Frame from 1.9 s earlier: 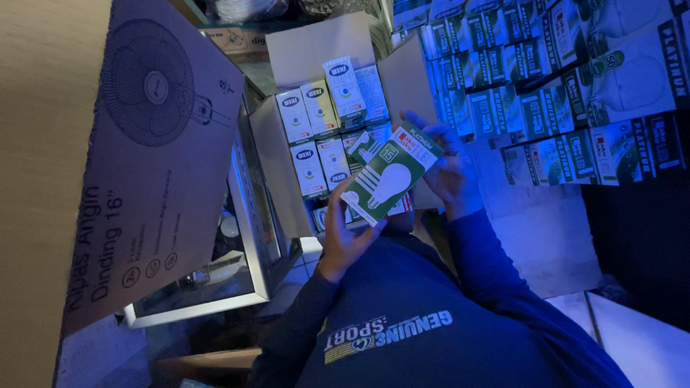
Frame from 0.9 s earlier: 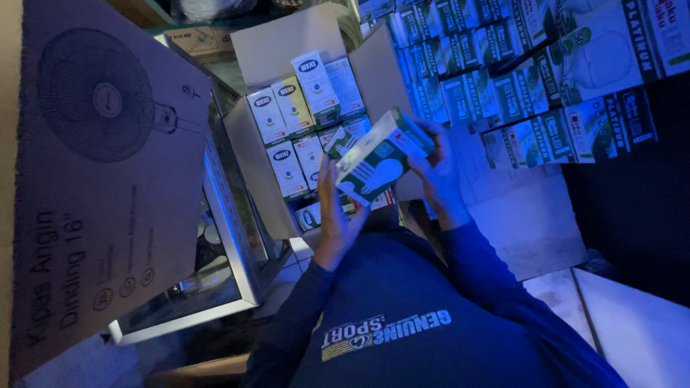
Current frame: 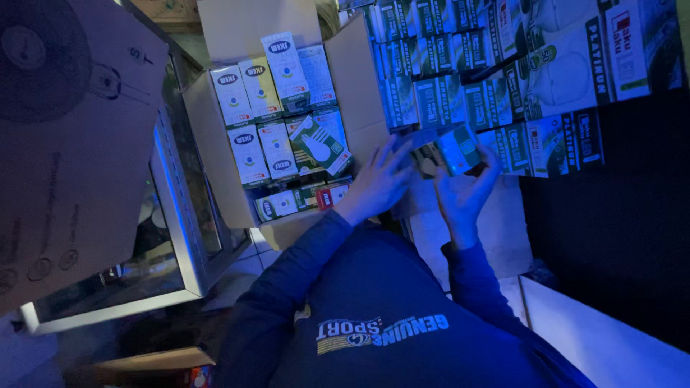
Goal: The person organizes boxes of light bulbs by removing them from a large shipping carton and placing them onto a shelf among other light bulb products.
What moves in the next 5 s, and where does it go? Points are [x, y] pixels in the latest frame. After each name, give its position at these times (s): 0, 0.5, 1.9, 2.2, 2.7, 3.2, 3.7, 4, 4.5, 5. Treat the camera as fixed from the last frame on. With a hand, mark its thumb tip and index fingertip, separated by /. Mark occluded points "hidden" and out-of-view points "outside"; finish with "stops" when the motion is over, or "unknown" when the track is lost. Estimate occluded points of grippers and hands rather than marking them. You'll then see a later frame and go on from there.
green and white light bulb box: [447, 152] [432, 156] [419, 66] [420, 41] outside outside outside stops
green and white light bulb box: [319, 147] [319, 147] [319, 147] [319, 147] [319, 147] [319, 147] [320, 146] [321, 146] [310, 144] [279, 140]
left hand: [404, 189]/[411, 168] [403, 194]/[401, 173] [383, 168]/[384, 146] [388, 132]/[375, 97] [360, 102]/[341, 74] [349, 105]/[330, 79] [339, 111]/[320, 85] [308, 134]/[280, 113] [292, 157]/[267, 143] [243, 159]/[227, 137]
right hand: [437, 170]/[480, 146] [424, 172]/[457, 147] [413, 85]/[451, 54] [411, 60]/[451, 22] [399, 16]/outside [399, 15]/outside [394, 17]/outside [312, 128]/[315, 90] [305, 171]/[311, 125] [292, 162]/[307, 126]

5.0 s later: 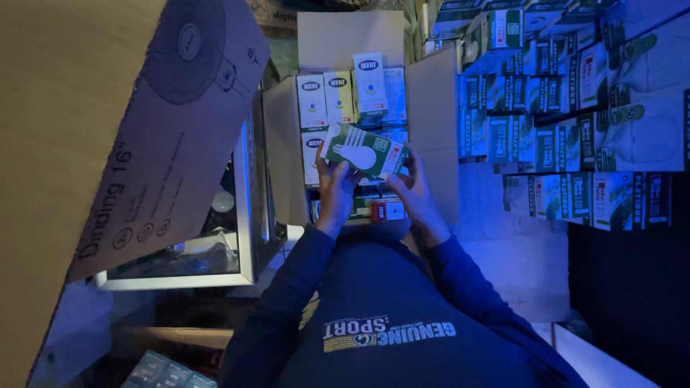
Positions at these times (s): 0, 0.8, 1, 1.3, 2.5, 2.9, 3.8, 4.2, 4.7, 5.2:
green and white light bulb box: [494, 33] [494, 33] [494, 33] [494, 33] [494, 33] [494, 33] [538, 36] [527, 44] [534, 54] [538, 51]
green and white light bulb box: [364, 152] [390, 147] [393, 145] [395, 144] [391, 145] [387, 140] [441, 101] [447, 101] stops
left hand: [343, 166]/[327, 143] [354, 165]/[361, 150] [358, 165]/[363, 149] [360, 166]/[363, 148] [364, 173]/[362, 154] [368, 173]/[360, 155] [433, 137]/[417, 122] [436, 137]/[423, 124] stops
right hand: [389, 177]/[405, 145] [410, 167]/[444, 133] [413, 166]/[444, 133] [425, 159]/[444, 133] [435, 150]/[446, 127] [456, 124]/[478, 97] [546, 58]/[595, 10] [537, 73]/[567, 27] [578, 49]/[583, 41] [544, 81]/[575, 45]

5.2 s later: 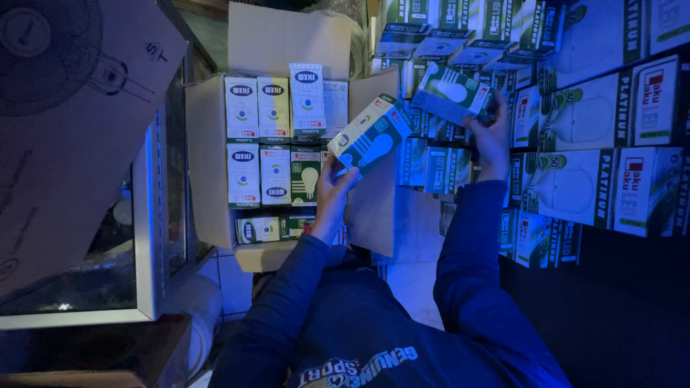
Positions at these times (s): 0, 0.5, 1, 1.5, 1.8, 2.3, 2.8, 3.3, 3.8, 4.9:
green and white light bulb box: [453, 95] [459, 84] [472, 91] stops
green and white light bulb box: [370, 135] [370, 136] [371, 129] [472, 116] [432, 102] [398, 81] [400, 83] [413, 84] stops
left hand: [355, 171]/[343, 151] [354, 171]/[342, 151] [353, 167]/[347, 150] [400, 211]/[377, 158] [373, 204]/[370, 159] [356, 207]/[355, 167] [358, 207]/[358, 168] [360, 210]/[360, 168] [357, 208]/[359, 167] [279, 186]/[260, 158]
right hand: [465, 120]/[494, 89] [429, 102]/[488, 85] [422, 142]/[419, 116] [480, 137]/[511, 133] [443, 122]/[472, 116] [416, 96]/[411, 98] [375, 107]/[375, 79] [384, 102]/[385, 74] [444, 103]/[488, 104] [299, 133]/[328, 115]

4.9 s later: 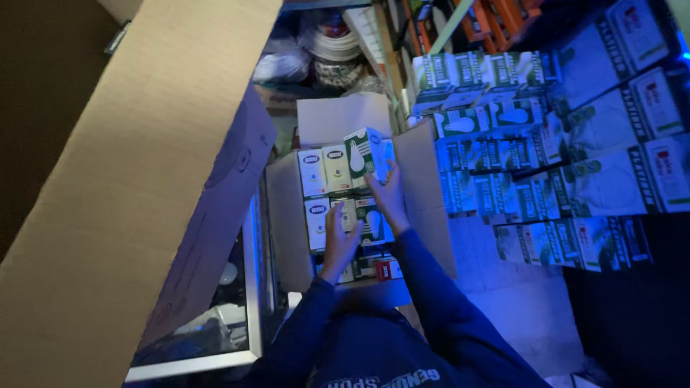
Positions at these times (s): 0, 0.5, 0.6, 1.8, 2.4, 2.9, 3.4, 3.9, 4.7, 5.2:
green and white light bulb box: [367, 156] [392, 236] [393, 237] [399, 221] [400, 223] [405, 220] [401, 216] [399, 220] [408, 230] [448, 201]
left hand: [360, 222]/[341, 201] [358, 215]/[372, 203] [362, 222]/[372, 211] [370, 240]/[364, 212] [369, 239]/[362, 212] [377, 242]/[363, 210] [380, 243]/[363, 211] [378, 248]/[361, 215] [381, 254]/[370, 215] [377, 253]/[364, 230]
right hand: [368, 177]/[387, 159] [425, 231]/[408, 222] [430, 224]/[412, 217] [433, 228]/[436, 204] [432, 231]/[435, 206] [441, 226]/[446, 202] [412, 228]/[401, 217] [406, 232]/[394, 223] [392, 250]/[397, 236] [436, 216]/[448, 200]

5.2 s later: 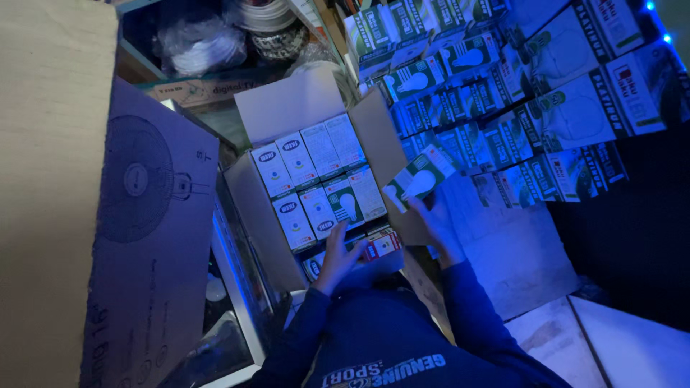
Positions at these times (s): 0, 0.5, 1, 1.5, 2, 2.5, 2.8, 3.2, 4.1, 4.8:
green and white light bulb box: [419, 178] [395, 192] [410, 179] [422, 143] [437, 108] [443, 35] [436, 20] [453, 13] [479, 21] hidden
left hand: [364, 242]/[346, 222] [387, 248]/[365, 214] [383, 243]/[370, 209] [382, 233]/[371, 210] [390, 196]/[378, 164] [432, 96]/[412, 60] [438, 88]/[421, 58] [456, 82]/[442, 54] [407, 155]/[401, 131] [326, 247]/[310, 230]
right hand: [410, 196]/[420, 176] [391, 211]/[380, 202] [400, 201]/[394, 190] [412, 164]/[413, 151] [433, 142]/[427, 133] [459, 73]/[461, 65] [449, 76]/[457, 66] [466, 74]/[458, 64] [397, 195]/[397, 167] [331, 250]/[339, 217]

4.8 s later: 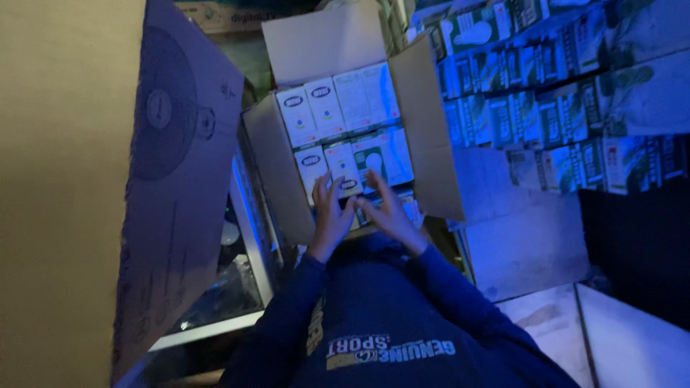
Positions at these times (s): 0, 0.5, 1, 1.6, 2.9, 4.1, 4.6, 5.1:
green and white light bulb box: [313, 170] [313, 170] [313, 170] [351, 170] [379, 163] [391, 158] [399, 167] [391, 188]
left hand: [353, 199]/[340, 178] [342, 212]/[319, 186] [338, 209]/[315, 188] [370, 225]/[346, 192] [346, 175]/[335, 174] [345, 184]/[325, 172] [348, 190]/[339, 179] [375, 218]/[350, 167]
right hand: [360, 203]/[373, 170] [355, 206]/[363, 182] [339, 226]/[342, 191] [352, 206]/[371, 179] [372, 200]/[391, 170] [395, 192]/[417, 167] [425, 197]/[435, 172] [434, 192]/[434, 167]

